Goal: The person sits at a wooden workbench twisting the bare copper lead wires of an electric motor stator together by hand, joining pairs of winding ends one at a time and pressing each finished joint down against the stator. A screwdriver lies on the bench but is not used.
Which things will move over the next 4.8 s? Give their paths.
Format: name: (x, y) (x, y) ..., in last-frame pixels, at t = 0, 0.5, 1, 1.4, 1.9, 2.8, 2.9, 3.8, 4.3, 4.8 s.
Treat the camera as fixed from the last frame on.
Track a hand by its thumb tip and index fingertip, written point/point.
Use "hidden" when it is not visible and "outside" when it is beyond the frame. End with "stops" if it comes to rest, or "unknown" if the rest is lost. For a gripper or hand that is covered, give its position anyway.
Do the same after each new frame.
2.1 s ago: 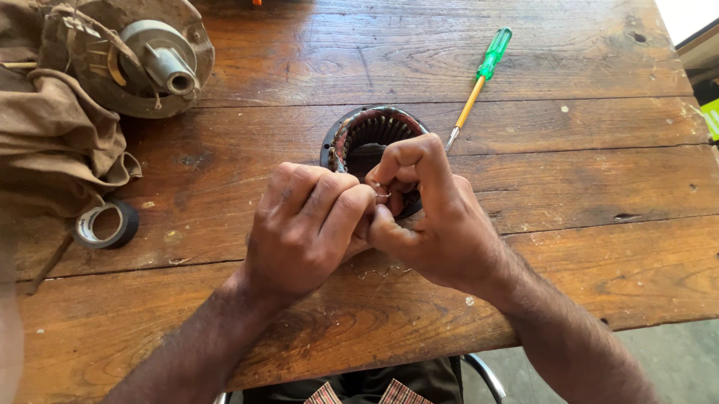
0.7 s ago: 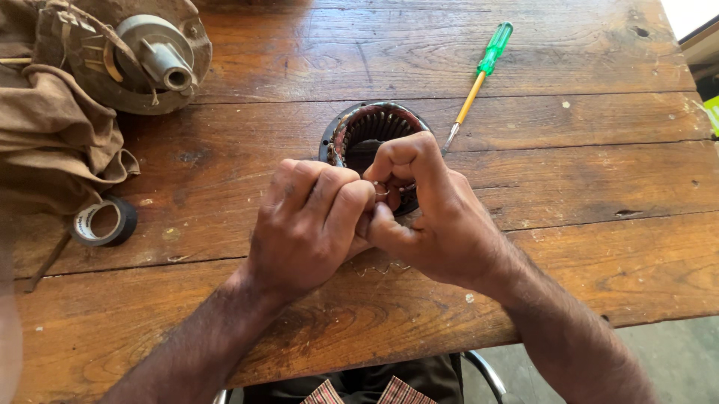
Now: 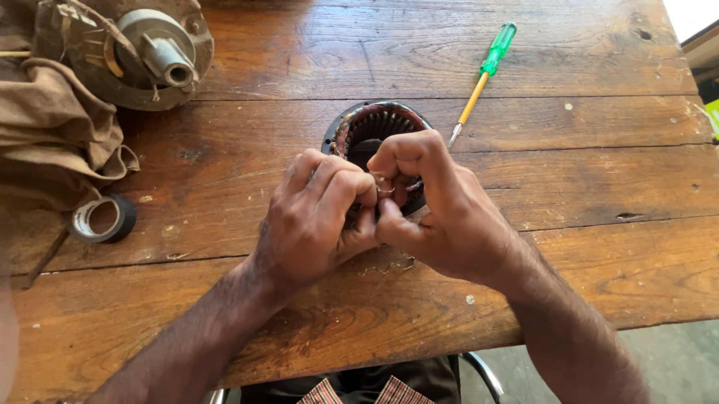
twisted bare copper lead wires: (384, 187) (370, 165) (372, 180) (373, 183) (376, 183) (369, 177) (368, 177) (372, 172) (374, 166) (379, 170)
left hand: (375, 206)/(364, 196) (355, 191)/(347, 186) (363, 200)/(357, 192) (365, 205)/(361, 192) (372, 211)/(364, 200) (382, 212)/(366, 196) (380, 213)/(368, 194) (376, 204)/(364, 196) (377, 200)/(366, 190) (372, 194)/(363, 184)
right hand: (388, 203)/(390, 159) (397, 186)/(414, 174) (381, 200)/(409, 165) (384, 201)/(409, 162) (383, 208)/(404, 161) (380, 201)/(400, 158) (379, 201)/(402, 158) (385, 204)/(398, 161) (386, 197)/(401, 160) (391, 197)/(417, 157)

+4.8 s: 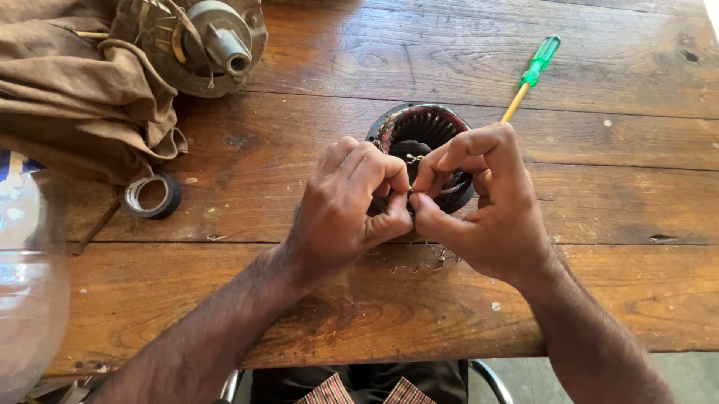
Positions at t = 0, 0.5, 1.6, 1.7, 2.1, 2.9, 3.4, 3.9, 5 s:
twisted bare copper lead wires: (411, 171) (415, 172) (428, 170) (428, 170) (423, 168) (423, 174) (425, 179) (426, 189) (426, 174)
left hand: (402, 194)/(395, 183) (412, 200)/(402, 190) (399, 200)/(391, 162) (408, 197)/(401, 162) (413, 189)/(410, 176) (417, 191)/(412, 181) (414, 188)/(408, 179) (416, 195)/(414, 181) (411, 187)/(406, 173)
right hand: (420, 198)/(451, 160) (426, 198)/(448, 167) (467, 153)/(471, 145) (454, 168)/(447, 141) (432, 176)/(430, 159) (429, 181)/(434, 165) (437, 184)/(442, 170) (438, 191)/(444, 180) (434, 206)/(441, 204)

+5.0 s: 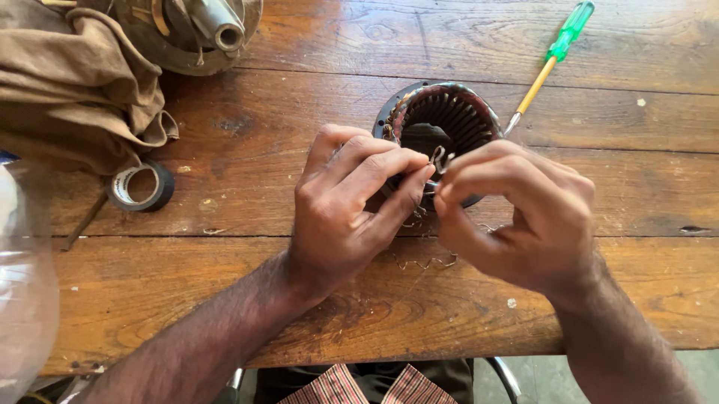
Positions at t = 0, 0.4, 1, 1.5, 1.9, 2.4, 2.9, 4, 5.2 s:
twisted bare copper lead wires: (438, 162) (434, 173) (432, 173) (425, 178) (403, 177) (418, 180) (412, 185) (408, 182) (423, 150)
left hand: (422, 174)/(416, 160) (421, 181)/(414, 165) (420, 181)/(413, 169) (398, 202)/(412, 168) (376, 191)/(394, 169) (400, 198)/(400, 177) (411, 210)/(394, 180) (410, 209)/(390, 184) (385, 176)/(377, 169)
right hand: (446, 195)/(453, 194) (434, 181)/(460, 166) (427, 183)/(460, 164) (421, 185)/(455, 163) (393, 196)/(427, 178) (407, 185)/(438, 160) (401, 197)/(418, 161) (399, 199)/(416, 154) (444, 159)/(476, 132)

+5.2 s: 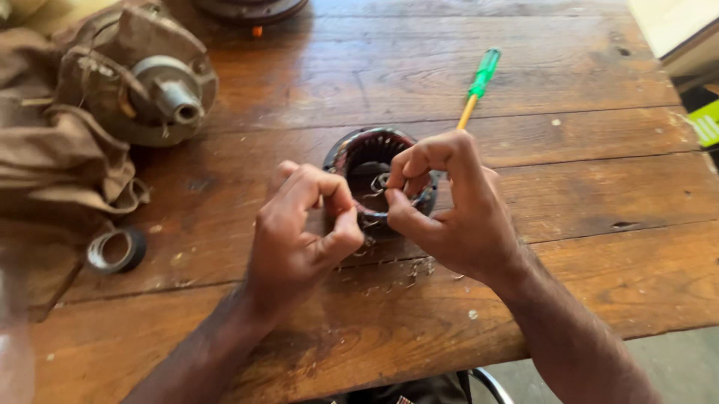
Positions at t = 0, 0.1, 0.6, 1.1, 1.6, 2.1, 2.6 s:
left hand: (348, 212)/(338, 207) (349, 208)/(342, 204) (382, 212)/(373, 192) (375, 207)/(372, 197) stops
right hand: (399, 190)/(420, 164) (409, 177)/(415, 172) (414, 175)/(410, 168) (398, 200)/(386, 170) (389, 200)/(389, 179) (386, 210)/(388, 194) (390, 209)/(390, 192)

